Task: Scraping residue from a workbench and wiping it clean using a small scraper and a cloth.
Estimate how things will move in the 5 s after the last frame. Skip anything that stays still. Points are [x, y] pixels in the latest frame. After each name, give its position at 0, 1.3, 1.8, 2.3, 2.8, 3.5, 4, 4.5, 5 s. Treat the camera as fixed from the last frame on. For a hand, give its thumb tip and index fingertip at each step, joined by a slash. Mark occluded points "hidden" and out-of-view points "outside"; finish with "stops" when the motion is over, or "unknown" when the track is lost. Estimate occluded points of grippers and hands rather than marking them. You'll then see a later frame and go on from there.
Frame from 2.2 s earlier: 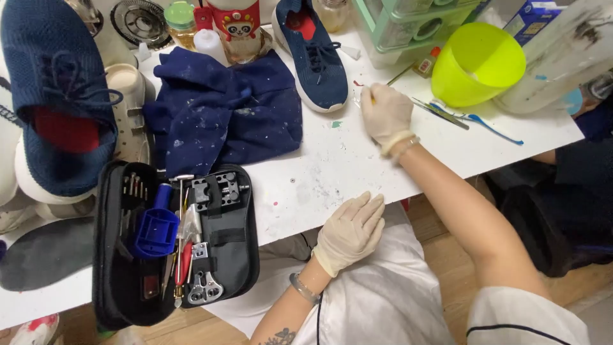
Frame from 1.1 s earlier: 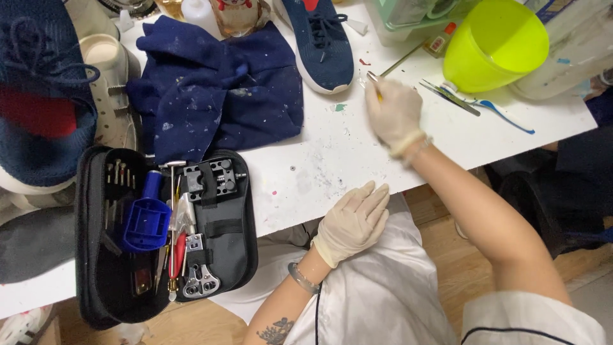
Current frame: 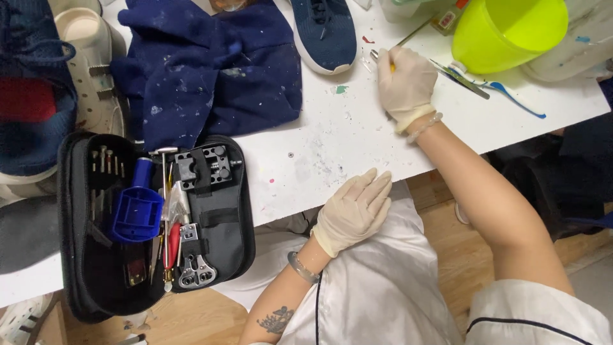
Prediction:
yellow-handled scraper: [392, 68] [383, 57] [396, 84] [384, 77] [372, 87] [409, 68] [474, 102] [441, 121] [443, 118]
small metal hammer: [404, 40] [404, 40] [404, 40] [404, 40] [401, 56] [407, 45] stops
left hand: [387, 200]/[390, 182] [396, 205]/[400, 191] [388, 198]/[392, 182] [394, 201]/[391, 184] [365, 213]/[364, 222] [361, 209]/[360, 217] [331, 212]/[330, 218] [333, 209]/[332, 215] [334, 210]/[334, 215]
right hand: [385, 51]/[395, 75] [373, 44]/[382, 68] [380, 102]/[391, 60] [373, 86]/[378, 70] [360, 89]/[365, 84] [396, 68]/[400, 60] [457, 92]/[465, 85] [428, 111]/[433, 103] [437, 105]/[435, 101]

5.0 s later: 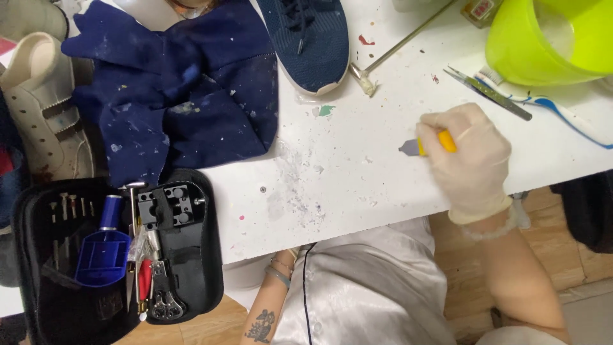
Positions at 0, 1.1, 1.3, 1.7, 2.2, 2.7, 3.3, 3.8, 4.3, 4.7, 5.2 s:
yellow-handled scraper: [431, 145] [405, 165] [442, 147] [415, 158] [427, 159] [425, 159] [417, 158] [417, 158] [443, 152] [455, 146] [418, 160]
right hand: [425, 128]/[423, 122] [405, 133]/[408, 149] [438, 117]/[434, 127] [413, 128]/[413, 142] [423, 128]/[419, 142] [421, 128]/[420, 144] [412, 129]/[415, 143] [411, 129]/[411, 140] [443, 121]/[440, 138] [458, 120]/[452, 131] [414, 133]/[416, 143]

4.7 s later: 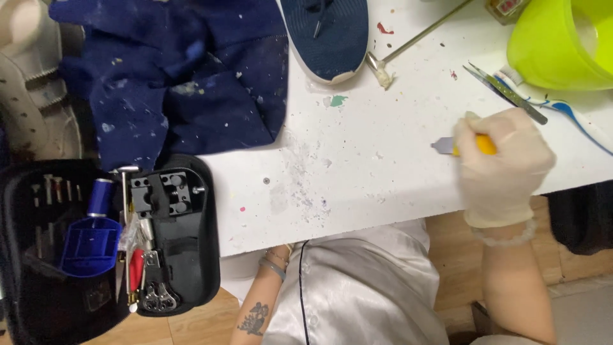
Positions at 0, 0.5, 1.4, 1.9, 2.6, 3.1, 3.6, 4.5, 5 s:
yellow-handled scraper: [469, 145] [429, 158] [460, 143] [414, 159] [412, 160] [534, 157] [564, 163] [541, 157] outside
left hand: [317, 209]/[320, 208] [315, 209]/[318, 209] [315, 209]/[319, 207] [342, 248]/[347, 242] [315, 273]/[322, 252] [313, 233]/[271, 189] [316, 234]/[270, 185] [485, 298]/[484, 214] [593, 269]/[597, 166]
right hand: [475, 118]/[468, 129] [427, 129]/[429, 140] [467, 113]/[461, 132] [411, 131]/[415, 146] [411, 131]/[408, 145] [525, 160]/[571, 125] [566, 164]/[576, 154] [542, 149]/[543, 145] outside

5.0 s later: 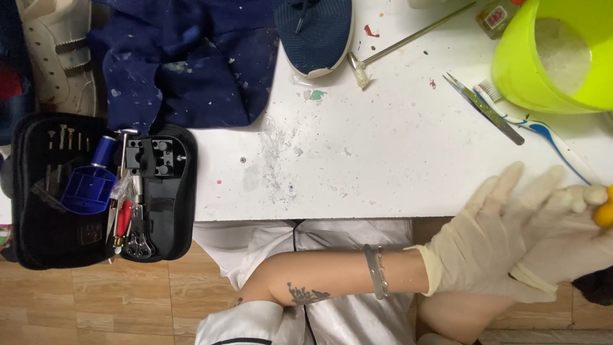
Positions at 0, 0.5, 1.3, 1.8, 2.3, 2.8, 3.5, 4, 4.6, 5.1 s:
yellow-handled scraper: [604, 207] [601, 205] [487, 187] [510, 174] [499, 173] [495, 185] [394, 204] [378, 196] [386, 171] [378, 158]
left hand: [549, 302]/[566, 198] [453, 260]/[437, 160] [244, 225]/[247, 205] [250, 196]/[236, 171] [254, 195]/[240, 171] [258, 193]/[239, 167] [283, 227]/[232, 146] [279, 234]/[232, 153] [279, 233]/[227, 157] [280, 230]/[227, 157]
right hand: [612, 206]/[596, 194] outside/[608, 188] [469, 178]/[473, 184] [487, 166]/[493, 169] [481, 162]/[487, 169] [481, 173]/[489, 181] [395, 186]/[402, 195] [387, 178]/[390, 186] [379, 156]/[387, 161] [373, 140]/[383, 144]

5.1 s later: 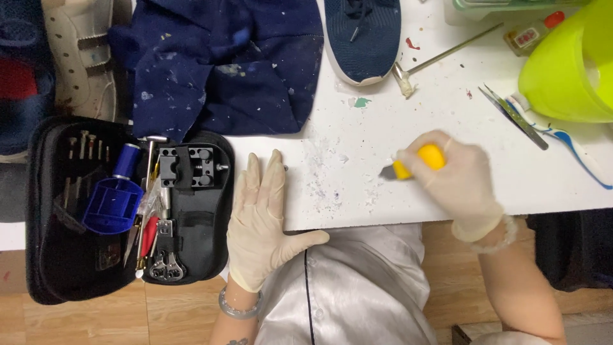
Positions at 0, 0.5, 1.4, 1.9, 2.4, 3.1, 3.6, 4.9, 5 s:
yellow-handled scraper: [415, 163] [379, 159] [342, 126] [345, 103] [315, 69] [307, 100] [299, 93] [313, 82] [309, 103]
left hand: [330, 239]/[279, 164] [326, 241]/[268, 159] [322, 246]/[234, 184] [324, 242]/[256, 154] [314, 186]/[262, 101] [283, 158]/[250, 87] [282, 171]/[249, 94] [287, 179]/[251, 100] [288, 179]/[251, 100]
right hand: [410, 146]/[419, 150] [369, 145]/[375, 149] [323, 129]/[342, 118] [334, 111]/[338, 106] [305, 57]/[323, 68] [298, 73]/[315, 86] [293, 71]/[308, 79] [302, 65]/[319, 71] [299, 79]/[314, 87]

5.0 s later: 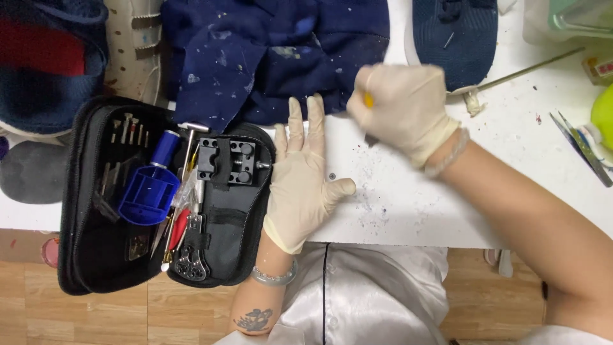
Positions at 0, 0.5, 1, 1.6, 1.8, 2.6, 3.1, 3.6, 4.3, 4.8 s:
yellow-handled scraper: [369, 108] [365, 118] [358, 116] [386, 46] [376, 54] [391, 103] [378, 118] [366, 143] [381, 129] [378, 126]
navy knit sneaker: [454, 31] [471, 39] stops
right hand: [362, 82]/[378, 92] [363, 87]/[379, 99] [357, 84]/[372, 96] [380, 33]/[394, 38] [368, 42]/[383, 47] [383, 87]/[401, 101] [374, 96]/[392, 107] [367, 114]/[382, 125] [379, 105]/[394, 119] [375, 97]/[390, 117]

